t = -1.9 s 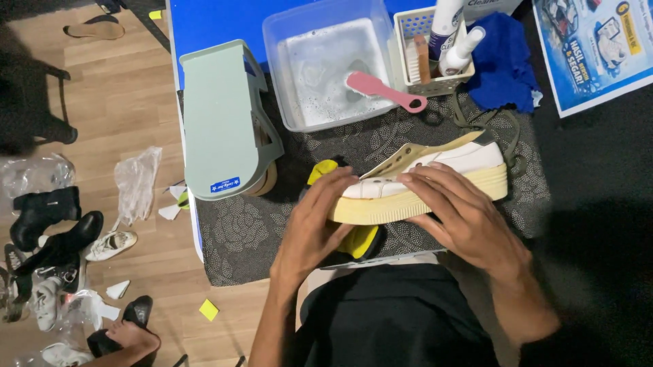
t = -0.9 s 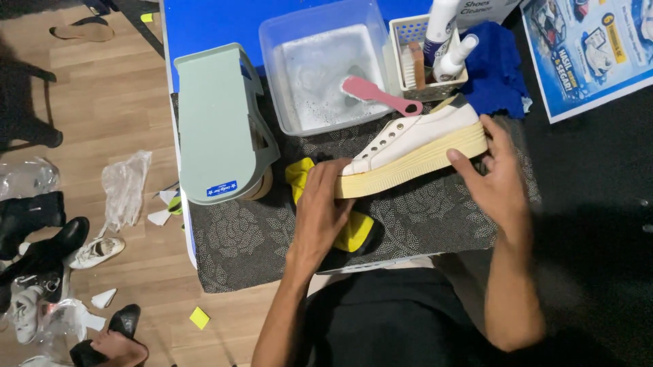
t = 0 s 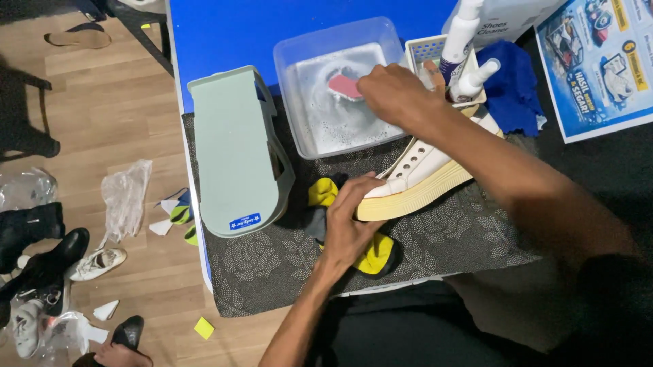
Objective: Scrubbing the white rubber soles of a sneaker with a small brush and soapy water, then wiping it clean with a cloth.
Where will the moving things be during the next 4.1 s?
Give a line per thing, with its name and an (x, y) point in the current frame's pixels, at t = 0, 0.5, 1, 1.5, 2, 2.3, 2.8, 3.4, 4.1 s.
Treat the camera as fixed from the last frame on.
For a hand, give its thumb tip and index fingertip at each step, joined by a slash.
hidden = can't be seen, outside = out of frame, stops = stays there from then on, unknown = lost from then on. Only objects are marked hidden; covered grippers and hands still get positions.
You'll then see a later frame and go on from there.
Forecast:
white platform sneaker: (428, 175) (425, 175) (431, 170) (421, 178) (436, 162) (436, 161) (437, 165) (438, 163) (426, 173)
pink scrub brush: (352, 89) (345, 96) (359, 83) (385, 121) (431, 217) (419, 224) (419, 228) (444, 215) (460, 169)
left hand: (394, 212)/(384, 181) (401, 218)/(381, 180) (400, 220)/(381, 180) (396, 220)/(381, 179) (391, 218)/(375, 183) (393, 220)/(376, 187) (397, 221)/(379, 193) (402, 228)/(375, 193) (428, 217)/(429, 209)
right hand: (386, 93)/(389, 106) (369, 101)/(365, 100) (380, 92)/(366, 76) (404, 129)/(400, 132) (433, 242)/(433, 217) (421, 250)/(421, 229) (418, 251)/(418, 232) (438, 236)/(435, 214) (459, 187)/(468, 150)

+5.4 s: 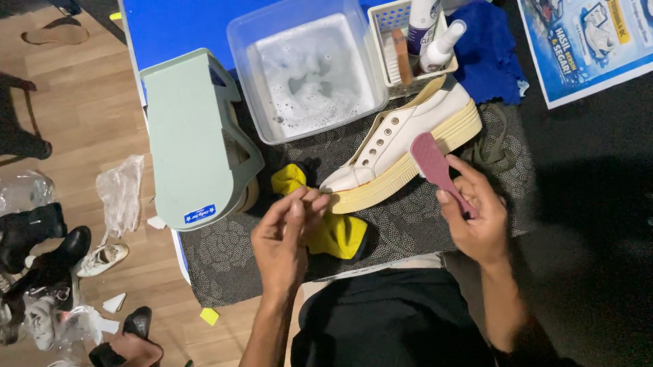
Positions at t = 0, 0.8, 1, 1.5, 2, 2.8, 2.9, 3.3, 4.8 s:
pink scrub brush: (439, 171) (424, 190) (389, 210) (378, 217) (387, 203) (360, 217) (397, 192) (392, 204) (386, 193)
left hand: (301, 204)/(306, 188) (280, 180)/(313, 168) (316, 180)/(307, 162) (310, 178)/(318, 147) (314, 169)/(330, 143) (314, 170)/(333, 143) (313, 172)/(333, 144) (310, 171)/(332, 143) (310, 174)/(337, 151)
right hand: (447, 193)/(453, 159) (429, 212)/(434, 183) (397, 228)/(394, 203) (387, 240)/(389, 215) (393, 226)/(390, 203) (373, 239)/(365, 221) (394, 223)/(391, 202) (400, 226)/(396, 208) (395, 218)/(387, 199)

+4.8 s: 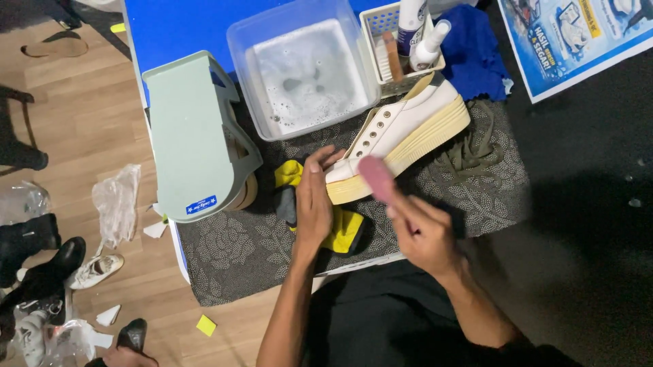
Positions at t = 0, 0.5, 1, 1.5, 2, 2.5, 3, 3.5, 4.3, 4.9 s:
pink scrub brush: (382, 186) (390, 177) (411, 179) (398, 190) (383, 198) (360, 209) (372, 208) (378, 192) (403, 173) (420, 172)
right hand: (391, 210)/(383, 191) (398, 204)/(395, 181) (422, 204)/(416, 178) (411, 215)/(404, 190) (392, 221)/(384, 202) (375, 229)/(365, 208) (399, 216)/(378, 212) (407, 199)/(386, 192) (428, 191)/(409, 183) (442, 187)/(429, 172)

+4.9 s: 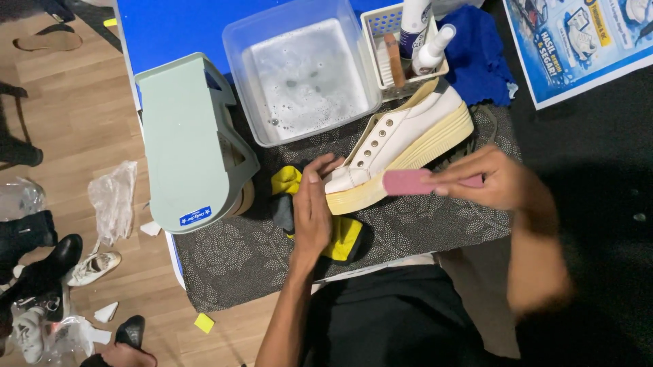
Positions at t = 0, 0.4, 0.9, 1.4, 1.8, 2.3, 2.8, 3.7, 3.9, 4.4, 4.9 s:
white platform sneaker: (404, 141) (403, 142) (401, 141) (401, 144) (400, 141) (391, 164) (384, 160) (402, 143) stops
pink scrub brush: (420, 181) (428, 183) (415, 207) (387, 206) (384, 210) (317, 96) (326, 69) (400, 199) (392, 202) (404, 192) (376, 211)
right hand: (443, 198)/(430, 182) (447, 198)/(433, 181) (435, 222)/(422, 208) (397, 230)/(387, 210) (398, 233)/(389, 212) (332, 99)/(333, 98) (339, 89)/(326, 58) (410, 218)/(406, 192) (404, 226)/(401, 199) (409, 219)/(412, 188) (385, 238)/(380, 222)

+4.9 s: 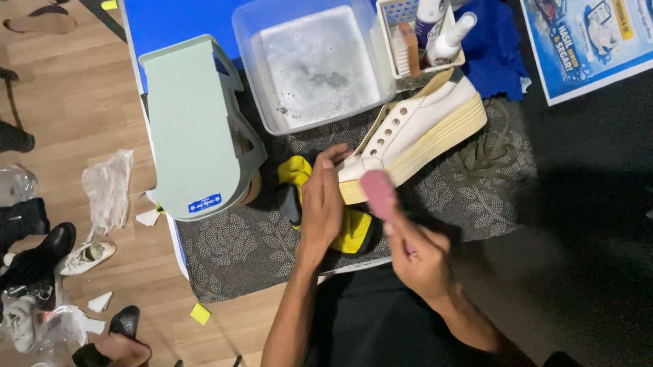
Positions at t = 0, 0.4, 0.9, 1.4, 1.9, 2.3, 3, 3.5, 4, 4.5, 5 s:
pink scrub brush: (384, 202) (403, 187) (424, 176) (397, 199) (380, 218) (396, 206) (399, 206) (402, 199) (400, 195) (423, 175) (443, 172)
left hand: (323, 161)/(345, 146) (315, 162)/(343, 148) (314, 167)/(341, 153) (318, 169)/(346, 154) (325, 172)/(347, 155) (325, 171)/(341, 153) (325, 173)/(343, 155) (321, 173)/(341, 154) stops
right hand: (392, 230)/(388, 213) (406, 208)/(403, 192) (431, 204)/(432, 178) (408, 224)/(404, 202) (396, 243)/(389, 218) (405, 235)/(403, 207) (408, 235)/(407, 206) (410, 225)/(403, 202) (405, 220)/(402, 204) (432, 197)/(427, 178) (442, 195)/(439, 171)

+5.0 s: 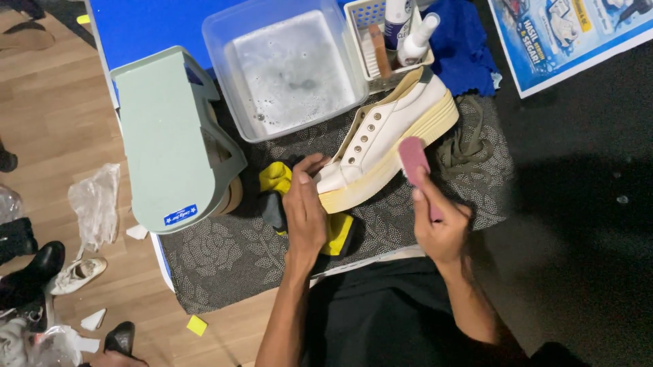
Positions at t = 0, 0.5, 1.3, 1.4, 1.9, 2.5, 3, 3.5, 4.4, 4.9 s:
white platform sneaker: (390, 135) (389, 133) (391, 135) (391, 137) (371, 160) (392, 185) (397, 176) (393, 155) (381, 142) (385, 144)
pink scrub brush: (418, 170) (402, 177) (408, 176) (378, 208) (359, 130) (331, 94) (339, 93) stops
yellow and grey cloth: (335, 229) (335, 229) (335, 229) (335, 229) (335, 229) (335, 229) (304, 215) (362, 250) (402, 167) (385, 172)
left hand: (295, 177)/(320, 157) (295, 177)/(319, 157) (296, 177)/(320, 157) (293, 178)/(319, 158) (294, 175)/(319, 157) (321, 179)/(327, 168) (303, 221)/(282, 200) (374, 286)/(366, 263) (414, 191)/(413, 172) (397, 196)/(397, 176)
right hand: (420, 193)/(414, 170) (410, 198)/(404, 179) (411, 199)/(406, 182) (388, 225)/(382, 212) (373, 137)/(360, 112) (355, 113)/(350, 90) (436, 184)/(434, 169) (410, 127)/(405, 118) (442, 128)/(407, 113) (450, 137)/(414, 122)

